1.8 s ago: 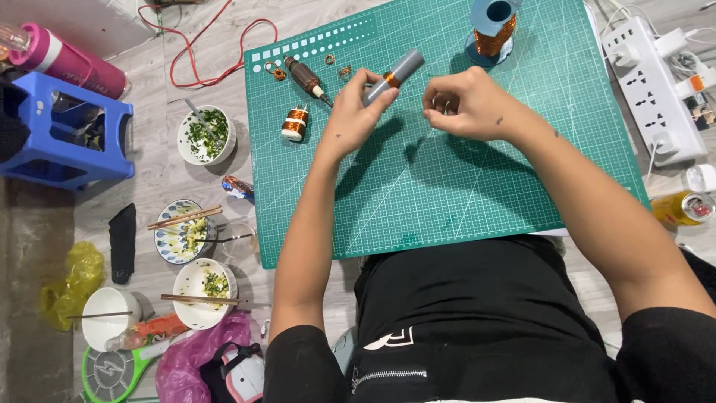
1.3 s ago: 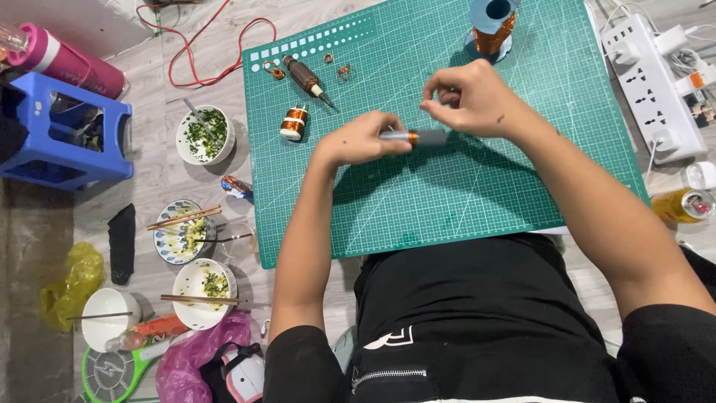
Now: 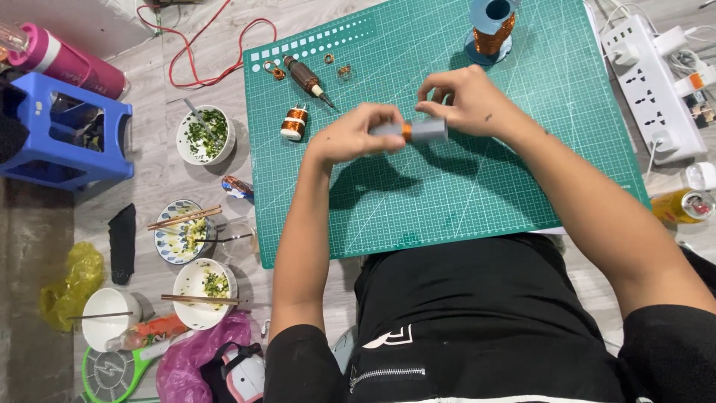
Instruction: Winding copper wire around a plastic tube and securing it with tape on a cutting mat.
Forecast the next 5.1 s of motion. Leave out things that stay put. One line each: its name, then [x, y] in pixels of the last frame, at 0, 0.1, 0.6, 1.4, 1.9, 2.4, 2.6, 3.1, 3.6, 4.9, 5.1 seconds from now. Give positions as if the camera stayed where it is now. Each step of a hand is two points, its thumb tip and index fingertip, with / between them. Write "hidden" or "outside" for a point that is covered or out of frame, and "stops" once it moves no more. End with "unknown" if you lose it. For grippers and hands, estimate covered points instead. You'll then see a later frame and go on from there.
grey plastic tube with copper winding: [407, 132] [413, 152] [404, 118] [401, 99] [399, 90] [411, 145] [412, 134] [402, 92] [397, 79] [265, 98] [371, 83]
blue spool of copper wire: [491, 31] [491, 31] [491, 31] [491, 31] [478, 55] [470, 64] [465, 67] [461, 71] [446, 88] [474, 44] [487, 42]
left hand: [405, 143]/[402, 141] [410, 159]/[406, 158] [402, 132]/[398, 133] [402, 119]/[395, 110] [403, 107]/[393, 97] [410, 161]/[403, 149] [409, 148]/[404, 138] [410, 108]/[399, 96] [407, 90]/[402, 102] [267, 116]/[277, 114] [380, 96]/[379, 90]
right hand: [417, 114]/[422, 109] [420, 104]/[425, 104] [421, 123]/[417, 121] [420, 114]/[419, 110] [421, 116]/[425, 115] [419, 115]/[423, 113] [418, 121]/[423, 117] [420, 120]/[420, 115] [457, 74]/[476, 85] [438, 37]/[439, 8] [403, 107]/[386, 73]

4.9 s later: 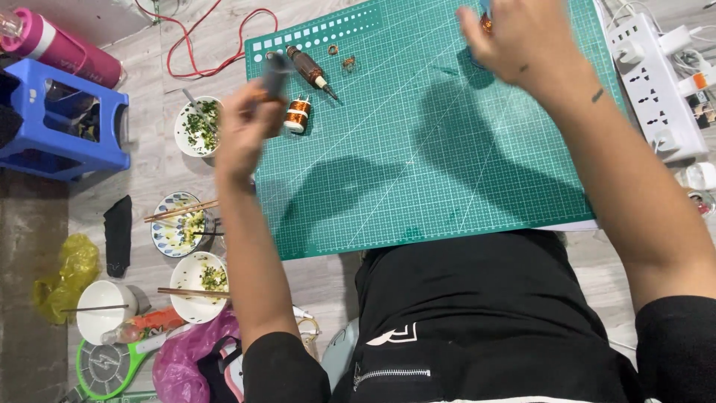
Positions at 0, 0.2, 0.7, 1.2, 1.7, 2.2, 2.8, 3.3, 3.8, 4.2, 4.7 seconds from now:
grey plastic tube with copper winding: [270, 87] [379, 74] [420, 105] [407, 86] [423, 121] [422, 143] [421, 142] [417, 133] [407, 101] [416, 115] [419, 127]
left hand: [272, 106]/[282, 105] [389, 88]/[387, 81] [419, 116]/[415, 128] [401, 97]/[397, 115] [416, 119]/[403, 142] [412, 138]/[406, 160] [413, 138]/[408, 157] [404, 131]/[405, 150] [399, 108]/[392, 127] [406, 115]/[402, 137] [408, 123]/[411, 143]
right hand: [448, 28]/outside [411, 99]/[395, 64] [446, 106]/[433, 106] [430, 117]/[429, 120] [432, 93]/[437, 98] [422, 100]/[426, 102] [426, 109]/[429, 109] [424, 117]/[423, 117] [428, 118]/[423, 116] [423, 111]/[424, 109] [433, 105]/[430, 99]

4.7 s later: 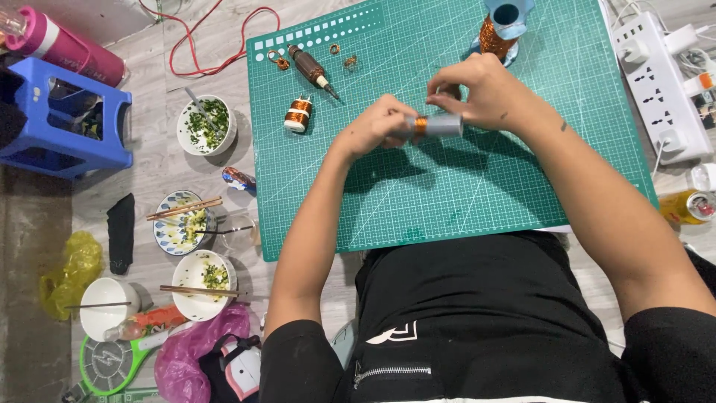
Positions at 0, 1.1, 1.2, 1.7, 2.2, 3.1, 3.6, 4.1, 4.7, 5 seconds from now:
grey plastic tube with copper winding: [422, 125] [416, 85] [417, 80] [409, 74] [366, 61] [159, 81] [386, 75] [426, 108] [424, 98] [400, 66]
blue spool of copper wire: [500, 36] [500, 36] [500, 36] [470, 79] [453, 77] [482, 40] [499, 18] stops
left hand: [410, 121]/[414, 142] [411, 93]/[407, 109] [416, 88]/[410, 101] [422, 84]/[412, 103] [380, 68]/[384, 76] [162, 74]/[190, 90] [396, 86]/[397, 81] [438, 124]/[426, 133] [441, 113]/[416, 132] [417, 84]/[402, 98]
right hand: [436, 104]/[433, 97] [427, 101]/[435, 101] [428, 99]/[439, 103] [462, 58]/[482, 65] [450, 58]/[471, 71] unknown

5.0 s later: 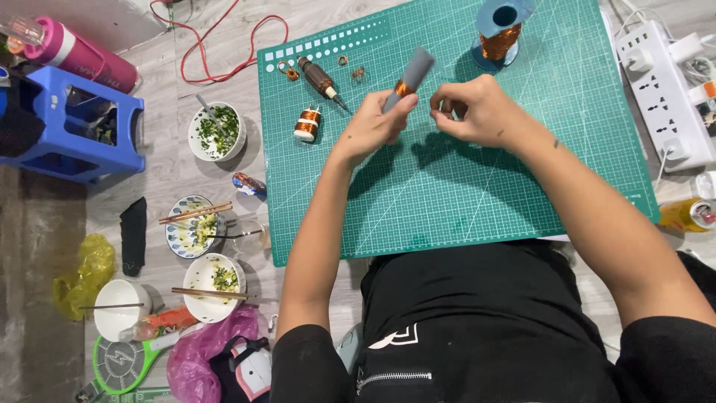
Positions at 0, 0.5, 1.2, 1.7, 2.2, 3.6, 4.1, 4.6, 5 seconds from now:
grey plastic tube with copper winding: [405, 86] [426, 94] [430, 105] [439, 144] [443, 149] [413, 96] [400, 92] [399, 90] [337, 84]
blue spool of copper wire: [500, 36] [500, 36] [500, 36] [500, 36] [502, 55] [473, 94] [473, 94] [471, 96] [484, 73]
left hand: [421, 103]/[407, 115] [439, 115]/[425, 132] [442, 129]/[423, 142] [446, 157]/[416, 164] [453, 169]/[421, 169] [430, 107]/[407, 128] [420, 100]/[399, 124] [418, 103]/[396, 122] [359, 90]/[353, 106]
right hand: [436, 115]/[436, 113] [439, 100]/[446, 101] [445, 116]/[449, 112] [439, 116]/[444, 114] [445, 105]/[447, 107] unknown

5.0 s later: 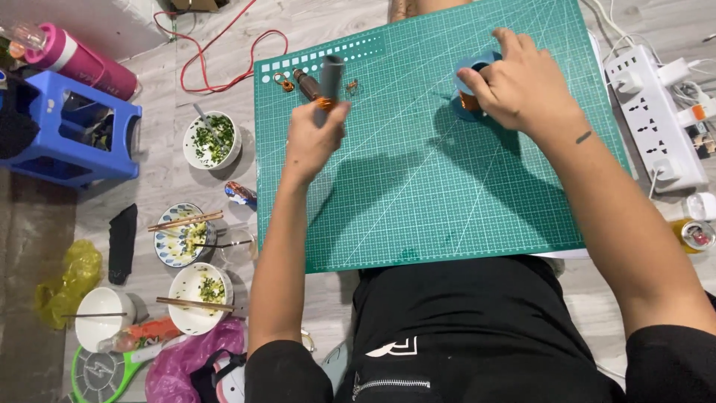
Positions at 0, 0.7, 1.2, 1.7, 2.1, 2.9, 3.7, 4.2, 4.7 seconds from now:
grey plastic tube with copper winding: [326, 97] [164, 161] [399, 111] [416, 134] [437, 174] [440, 184] [411, 114] [434, 179] [401, 111]
blue spool of copper wire: [474, 91] [489, 69] [488, 80] stops
left hand: [347, 104]/[341, 119] [194, 172]/[186, 180] [415, 129]/[399, 144] [431, 151]/[407, 167] [440, 181]/[419, 196] [443, 187]/[418, 202] [413, 131]/[409, 128] [424, 183]/[420, 192] [407, 124]/[400, 143]
right hand: [462, 72]/[487, 100] [477, 41]/[500, 70] [434, 124]/[405, 84] [421, 131]/[413, 128] [431, 135]/[428, 135] [428, 144]/[433, 145] [433, 129]/[435, 129] [433, 130]/[435, 130] [428, 139]/[432, 139]

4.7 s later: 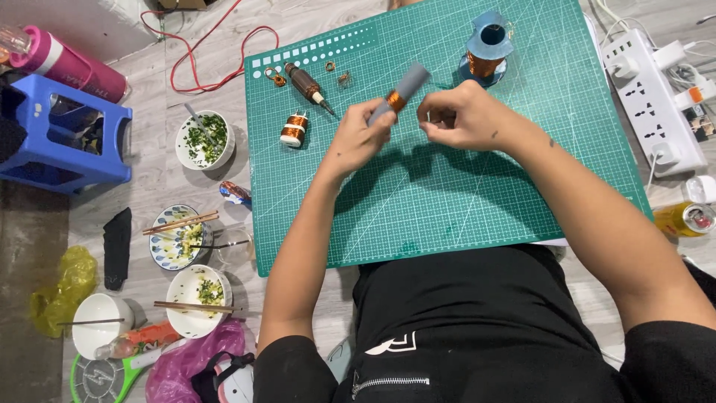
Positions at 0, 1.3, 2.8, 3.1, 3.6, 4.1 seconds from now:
grey plastic tube with copper winding: [396, 100] [428, 155] [416, 132] [426, 164] [401, 101] [399, 101]
left hand: [402, 112]/[396, 133] [421, 160]/[423, 180] [406, 146]/[403, 160] [420, 168]/[415, 174] [400, 111]/[404, 126] [411, 108]/[401, 125]
right hand: [424, 127]/[428, 127] [421, 117]/[419, 120] [426, 115]/[440, 115] [425, 127]/[432, 125] [417, 124]/[427, 123] [483, 72]/[463, 74]

